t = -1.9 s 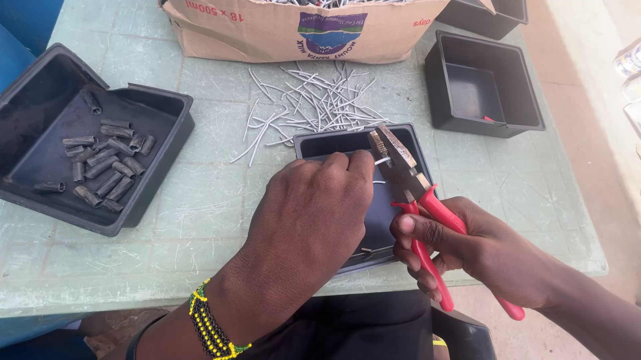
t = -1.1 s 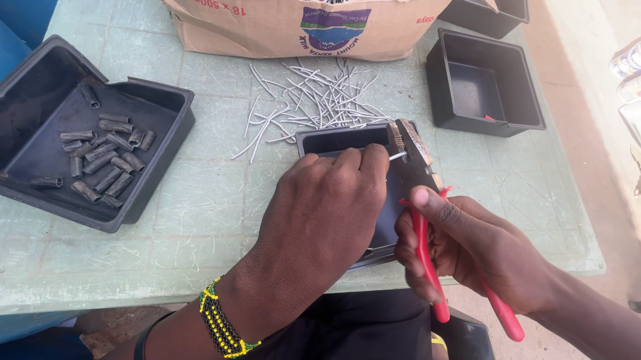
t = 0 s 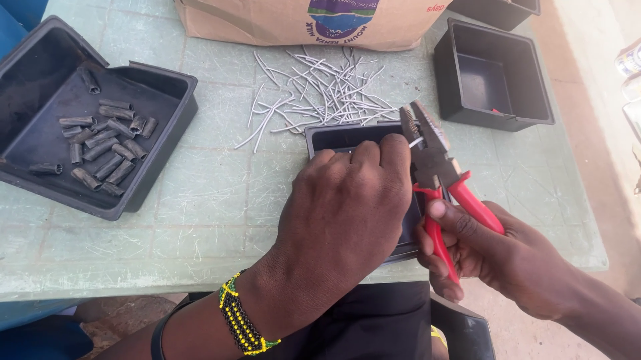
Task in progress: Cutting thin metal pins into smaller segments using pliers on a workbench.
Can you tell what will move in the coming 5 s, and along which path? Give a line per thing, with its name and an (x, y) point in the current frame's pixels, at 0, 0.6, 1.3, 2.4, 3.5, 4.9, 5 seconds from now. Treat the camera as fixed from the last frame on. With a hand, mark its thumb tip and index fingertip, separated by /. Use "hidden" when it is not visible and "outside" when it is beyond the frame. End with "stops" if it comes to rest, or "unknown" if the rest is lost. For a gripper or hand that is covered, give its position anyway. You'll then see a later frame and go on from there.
red-handled pliers: (443, 188) (441, 189) (422, 188) (423, 178) (413, 236) (429, 181) (430, 184)
thin metal pin: (414, 143) (411, 144) (388, 132) (371, 152) (388, 130) (404, 138) (402, 140)
left hand: (385, 164)/(391, 179) (370, 164)/(383, 178) (355, 164)/(372, 156) (415, 233)/(379, 206) (375, 144)/(350, 144) (406, 147)/(382, 157) (400, 150)/(382, 161)
right hand: (432, 207)/(435, 246) (428, 211)/(433, 236) (439, 189)/(382, 236) (447, 192)/(390, 238) (443, 265)/(392, 250) (463, 265)/(439, 178) (470, 283)/(430, 175)

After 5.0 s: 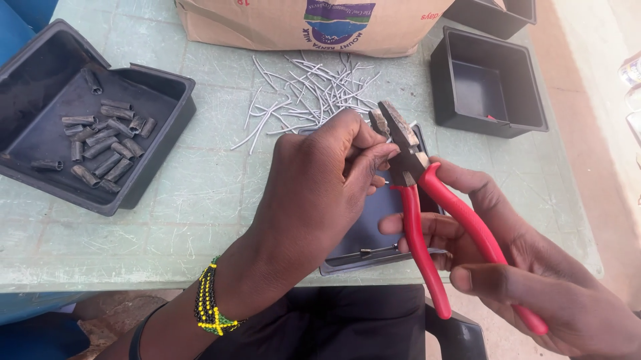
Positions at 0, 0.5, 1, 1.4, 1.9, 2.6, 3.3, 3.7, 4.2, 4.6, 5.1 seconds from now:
red-handled pliers: (419, 182) (423, 221) (425, 225) (423, 223) (421, 212) (420, 205) (433, 191) (456, 178) (499, 165) (524, 170) (523, 188)
thin metal pin: (394, 139) (402, 179) (404, 183) (401, 180) (402, 178) (387, 166) (371, 146) (390, 146) (415, 146) stops
square black plastic tray: (371, 199) (371, 199) (371, 199) (371, 199) (371, 199) (371, 199) (371, 199) (371, 199) (371, 199) (394, 190) (430, 170)
left hand: (392, 149)/(375, 160) (396, 188)/(376, 185) (399, 195)/(370, 201) (398, 189)/(371, 194) (400, 179)/(376, 180) (391, 167)/(381, 172) (375, 138)/(373, 142) (359, 146)/(373, 160) (371, 146)/(394, 124) (358, 209)/(342, 187) (286, 124)/(290, 118)
right hand: (454, 278)/(420, 174) (417, 284)/(391, 256) (402, 264)/(430, 300) (403, 259)/(428, 279) (413, 230)/(407, 271) (420, 223)/(394, 258) (453, 198)/(379, 227) (476, 195)/(391, 214) (514, 183)/(433, 217) (536, 195)/(456, 212) (526, 213)/(459, 207)

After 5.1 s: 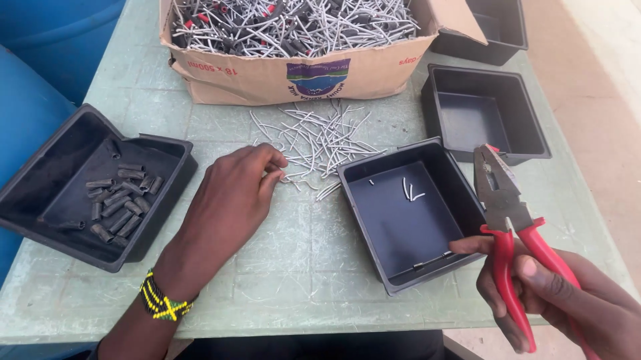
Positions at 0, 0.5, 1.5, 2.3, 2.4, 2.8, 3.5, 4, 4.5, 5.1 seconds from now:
red-handled pliers: (515, 230) (494, 219) (435, 283) (417, 287) (419, 296) (407, 295) (424, 281) (427, 263) (444, 222) (457, 190)
thin metal pin: hidden hidden (281, 181) (338, 200) (346, 193) (363, 233) (389, 227) (389, 216) (419, 159) (437, 126)
left hand: (278, 176)/(282, 169) (279, 181)/(287, 178) (268, 160)/(285, 149) (321, 237)/(334, 161) (316, 247)/(338, 165) (354, 249)/(350, 242) (406, 229)/(362, 250) (398, 226)/(357, 248) (451, 340)/(408, 245) (487, 333)/(357, 176)
right hand: (517, 258)/(455, 249) (487, 240)/(441, 218) (440, 317)/(389, 289) (442, 337)/(377, 275) (442, 353)/(381, 275) (419, 351)/(365, 281) (408, 289)/(399, 308) (399, 280)/(437, 332) (415, 238)/(404, 281) (444, 189)/(405, 224)

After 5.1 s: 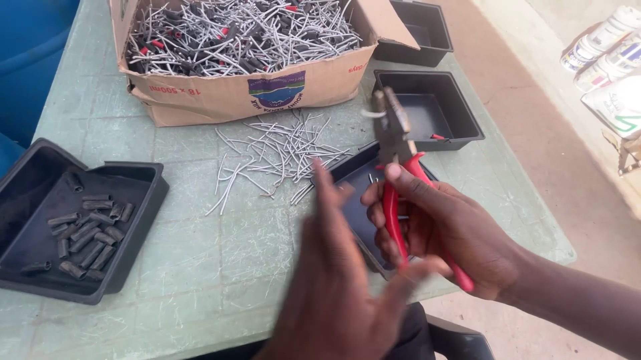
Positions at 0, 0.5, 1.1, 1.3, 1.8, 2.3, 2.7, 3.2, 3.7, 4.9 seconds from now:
red-handled pliers: (404, 166) (395, 194) (395, 202) (379, 200) (393, 211) (385, 206) (427, 190) (419, 198) (398, 187) (417, 191)
thin metal pin: (379, 115) (355, 159) (353, 166) (355, 166) (360, 167) (354, 168) (376, 154) (378, 161) (357, 158) (373, 168)
left hand: (439, 268)/(318, 163) (454, 265)/(382, 191) (428, 208)/(407, 196) (390, 179)/(418, 175) (429, 186)/(448, 209) (417, 186)/(434, 201) (424, 237)/(376, 183) (384, 173)/(385, 186) (356, 174)/(353, 180) (360, 174)/(370, 180)
right hand: (393, 167)/(367, 203) (371, 204)/(404, 250) (387, 239)/(409, 248) (385, 272)/(390, 250) (400, 278)/(416, 279) (399, 264)/(426, 270) (434, 227)/(406, 223) (396, 235)/(402, 245) (380, 204)/(415, 234) (398, 204)/(430, 243)

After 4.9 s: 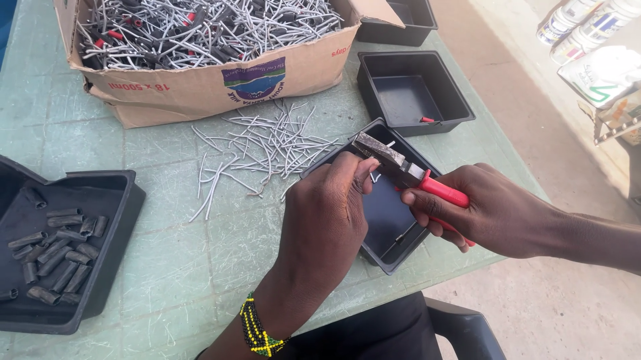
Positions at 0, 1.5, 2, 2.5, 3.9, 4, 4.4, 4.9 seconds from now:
red-handled pliers: (420, 183) (428, 183) (438, 187) (442, 189) (423, 175) (420, 171) (436, 175) (405, 174)
thin metal pin: (373, 162) (381, 160) (395, 165) (399, 165) (384, 148) (376, 145) (362, 140) (405, 150)
left hand: (360, 170)/(371, 176) (369, 176)/(377, 178) (384, 180)/(388, 185) (387, 183)/(398, 181) (366, 154)/(369, 185) (359, 152)/(364, 182) (351, 152)/(363, 190) (391, 161)/(395, 196)
right hand: (401, 198)/(435, 236) (425, 192)/(403, 215) (421, 185)/(442, 247) (414, 194)/(447, 246) (401, 176)/(422, 226) (403, 168)/(400, 223) (421, 163)/(419, 232) (397, 149)/(436, 200)

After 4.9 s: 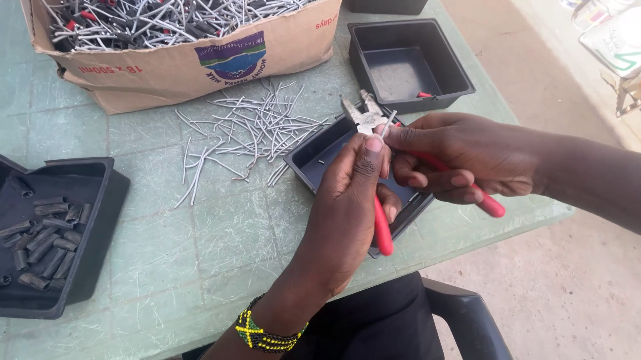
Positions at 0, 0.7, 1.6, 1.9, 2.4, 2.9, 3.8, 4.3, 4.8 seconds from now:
red-handled pliers: (389, 152) (426, 161) (408, 159) (401, 163) (392, 153) (410, 140) (400, 152) stops
thin metal pin: (387, 126) (343, 123) (363, 130) (361, 128) (357, 126) (373, 97) (356, 112) (362, 126) (361, 123)
left hand: (372, 139)/(377, 175) (309, 162)/(347, 103) (352, 134)/(347, 151) (352, 135)/(355, 147) (354, 139)/(348, 141) (367, 113)/(356, 118) (346, 125)/(335, 132) (348, 144)/(343, 141) (348, 140)/(346, 140)
right hand: (383, 126)/(423, 179) (429, 165)/(472, 211) (409, 156)/(430, 210) (403, 164)/(416, 213) (400, 178)/(385, 192) (425, 167)/(380, 144) (409, 168)/(395, 189) (413, 169)/(385, 184) (409, 182)/(397, 193)

